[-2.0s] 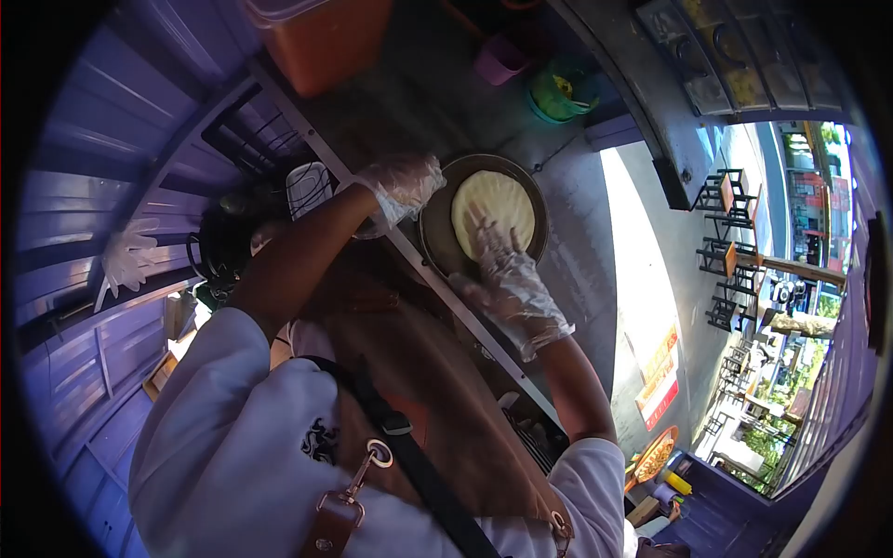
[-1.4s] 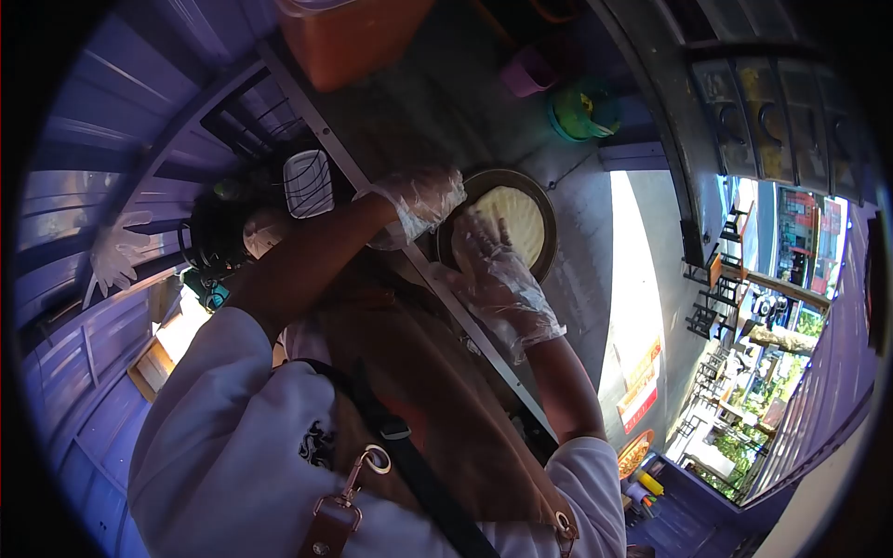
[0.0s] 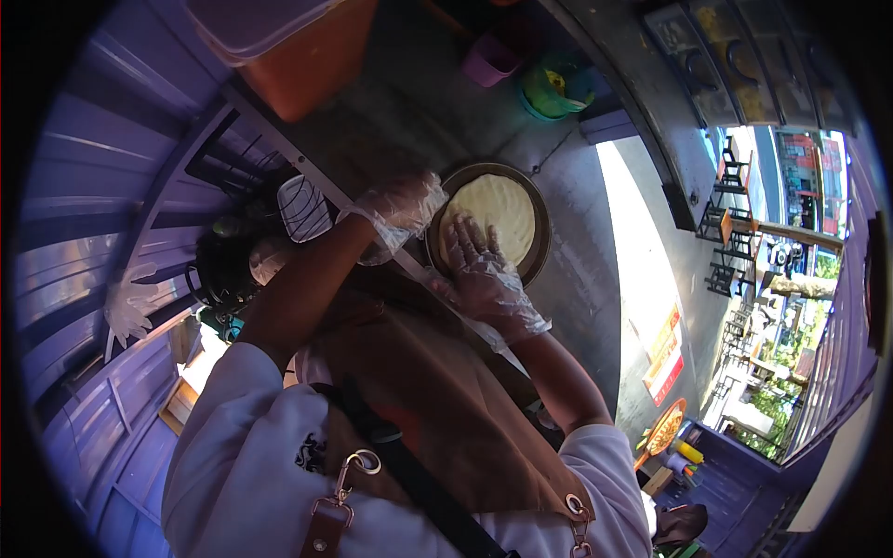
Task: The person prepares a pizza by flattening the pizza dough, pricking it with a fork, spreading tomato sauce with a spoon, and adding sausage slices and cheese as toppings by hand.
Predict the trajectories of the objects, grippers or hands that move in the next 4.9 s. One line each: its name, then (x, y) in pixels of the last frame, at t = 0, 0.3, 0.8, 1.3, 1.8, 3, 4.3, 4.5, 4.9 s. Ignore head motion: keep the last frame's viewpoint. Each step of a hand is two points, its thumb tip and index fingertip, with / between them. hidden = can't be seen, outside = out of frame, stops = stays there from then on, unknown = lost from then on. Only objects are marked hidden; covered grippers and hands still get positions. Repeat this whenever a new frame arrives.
round dark pizza pan: (488, 225) (487, 225) (481, 230) (481, 240) (484, 248) stops
round pizza dough: (488, 223) (489, 224) (487, 228) (478, 235) (487, 243) (483, 242) (490, 244) stops
left hand: (435, 209)/(430, 192) (429, 205)/(424, 186) (416, 194)/(420, 171) (431, 241)/(423, 230) (428, 245)/(422, 254) (439, 257)/(431, 256) (439, 254)/(427, 251) (464, 226)/(462, 215) (370, 247)/(368, 235)
right hand: (436, 281)/(453, 224) (438, 249)/(465, 200) (478, 205)/(494, 174) (559, 250)/(578, 233) (488, 261)/(514, 243) (515, 246)/(519, 240) (540, 235)/(535, 237) (500, 230)/(484, 229) (456, 257)/(443, 244)

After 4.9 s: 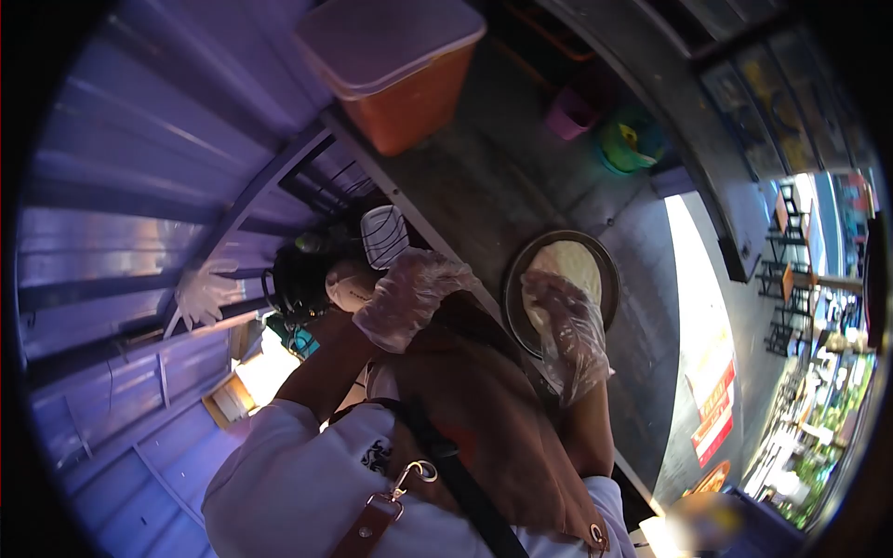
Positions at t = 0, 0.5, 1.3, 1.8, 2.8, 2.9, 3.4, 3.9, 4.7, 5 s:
left hand: (455, 280)/(454, 269) (362, 344)/(359, 345) (323, 503)/(313, 501) (377, 368)/(376, 355) (515, 269)/(519, 253) (515, 269)/(521, 244) (518, 265)/(535, 240) (527, 269)/(546, 239) (522, 281)/(539, 247) (522, 282)/(538, 243)
right hand: (533, 298)/(522, 285) (552, 280)/(546, 272) (534, 336)/(514, 305) (620, 305)/(611, 296) (520, 349)/(531, 299) (511, 338)/(526, 289) (513, 299)/(539, 256) (550, 272)/(573, 242) (537, 285)/(581, 272) (556, 291)/(596, 282)

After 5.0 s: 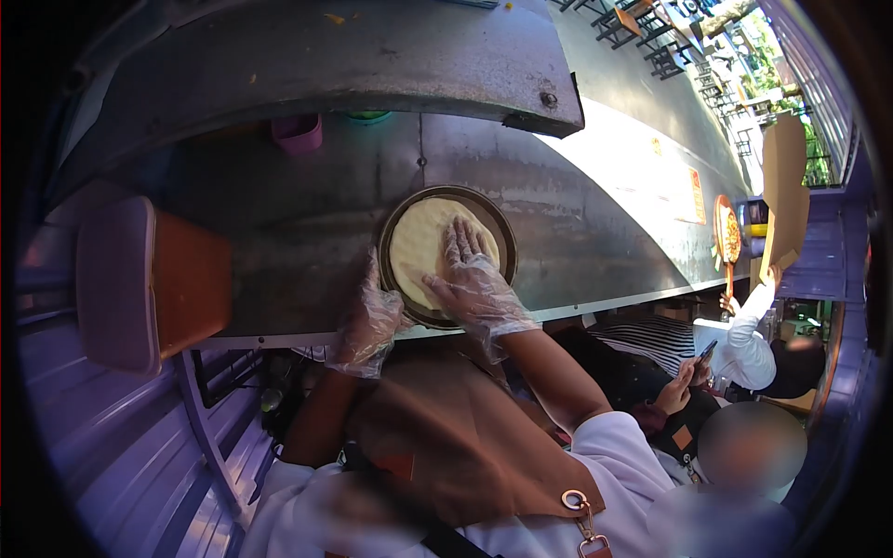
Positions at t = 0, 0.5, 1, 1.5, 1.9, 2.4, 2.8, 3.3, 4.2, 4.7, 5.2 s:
left hand: (402, 296)/(382, 250) (399, 299)/(376, 251) (403, 302)/(373, 257) (407, 302)/(381, 256) (410, 291)/(379, 252) (404, 293)/(377, 249) (402, 291)/(382, 250) (398, 294)/(379, 256) (404, 308)/(386, 290) (500, 323)/(489, 307) (380, 269)/(354, 241)
right hand: (431, 278)/(456, 228) (449, 265)/(462, 213) (441, 266)/(445, 206) (437, 276)/(426, 217) (419, 294)/(406, 234) (417, 281)/(403, 229) (415, 308)/(391, 259) (442, 312)/(413, 264) (452, 241)/(433, 202) (506, 223)/(539, 168) (423, 252)/(446, 198)

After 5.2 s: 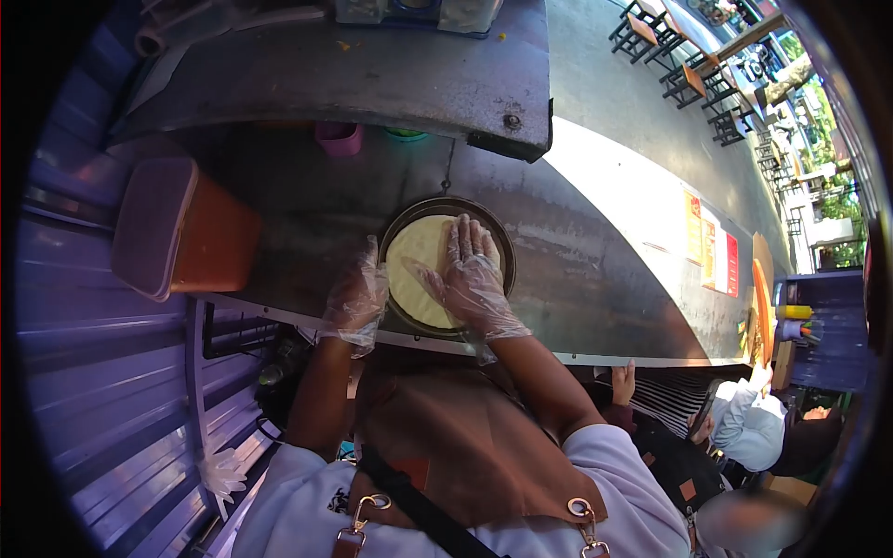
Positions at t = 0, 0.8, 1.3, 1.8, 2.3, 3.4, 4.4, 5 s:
left hand: (384, 274)/(367, 243) (391, 289)/(381, 257) (391, 289)/(380, 259) (389, 291)/(380, 259) (389, 286)/(379, 254) (390, 286)/(380, 255) (392, 286)/(379, 254) (414, 318)/(394, 298)
right hand: (425, 266)/(459, 221) (443, 265)/(466, 225) (426, 258)/(448, 217) unknown

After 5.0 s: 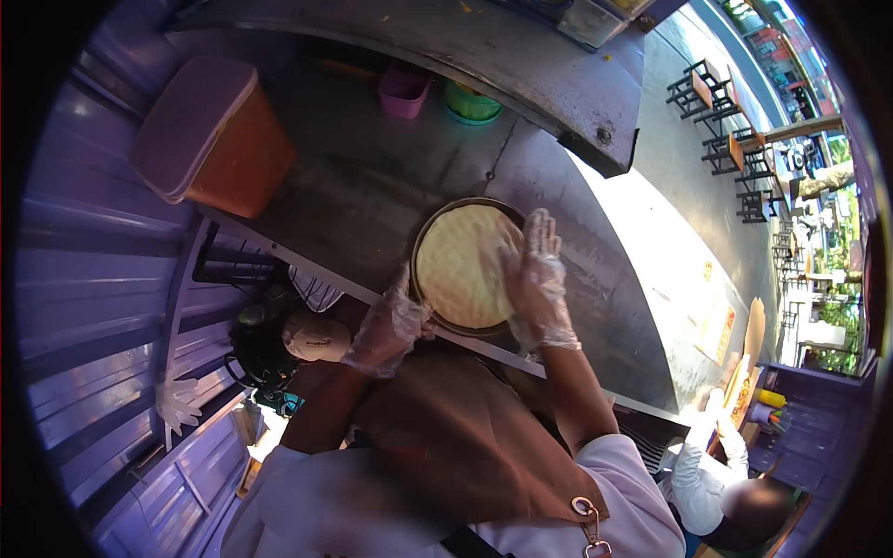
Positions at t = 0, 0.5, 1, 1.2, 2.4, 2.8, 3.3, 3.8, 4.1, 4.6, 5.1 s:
round dark pizza pan: (473, 266) (486, 269) (485, 269) (485, 269) (479, 268) (479, 269) (480, 269) (479, 266) (479, 269) (480, 269) (459, 248)
round pizza dough: (470, 266) (484, 268) (482, 269) (482, 268) (478, 267) (479, 268) (478, 268) (476, 266) (477, 268) (477, 269) (457, 248)
left hand: (426, 296)/(410, 270) (425, 283)/(415, 281) (424, 284)/(413, 280) (425, 283)/(414, 281) (426, 286)/(417, 274) (426, 285)/(418, 278) (424, 283)/(417, 281) (417, 290)/(410, 280) (421, 292)/(417, 277) (427, 283)/(417, 271) (421, 315)/(420, 315)
right hand: (504, 250)/(534, 215) (480, 257)/(518, 231) (479, 253)/(513, 221) (471, 253)/(506, 221) (460, 254)/(486, 213) (445, 271)/(466, 220) (450, 265)/(475, 218) (425, 302)/(434, 253) (434, 271)/(444, 229) (491, 250)/(511, 219) (568, 247)/(595, 223)

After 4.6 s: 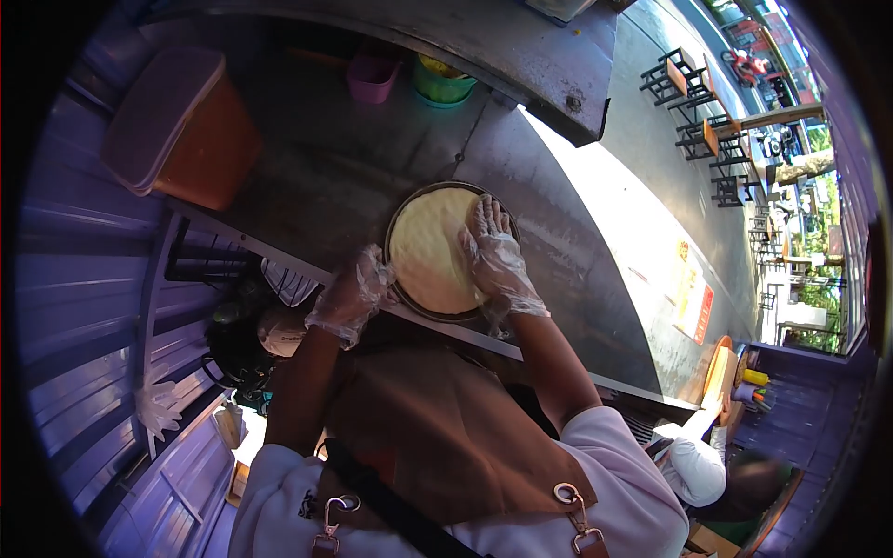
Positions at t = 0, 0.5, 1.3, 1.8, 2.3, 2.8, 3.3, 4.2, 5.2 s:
round dark pizza pan: (451, 251) (429, 231) (433, 234) (469, 257) (469, 256) (467, 258) (462, 256) (462, 255) (490, 276)
round pizza dough: (448, 251) (427, 231) (432, 235) (470, 257) (469, 255) (471, 258) (458, 258) (459, 258) (487, 277)
left hand: (397, 267)/(388, 256) (393, 299)/(391, 300) (377, 227)/(366, 219) (410, 272)/(406, 275) (412, 271)/(407, 277) (410, 270)/(403, 273) (413, 281)/(405, 285) (407, 273)/(404, 272) (434, 278)/(426, 286)
right hand: (462, 231)/(482, 200) (540, 224)/(568, 201) (484, 231)/(499, 211) (445, 250)/(481, 218) (466, 244)/(497, 209) (445, 237)/(477, 201) (412, 249)/(431, 206) (423, 273)/(433, 229) (463, 264)/(505, 236)

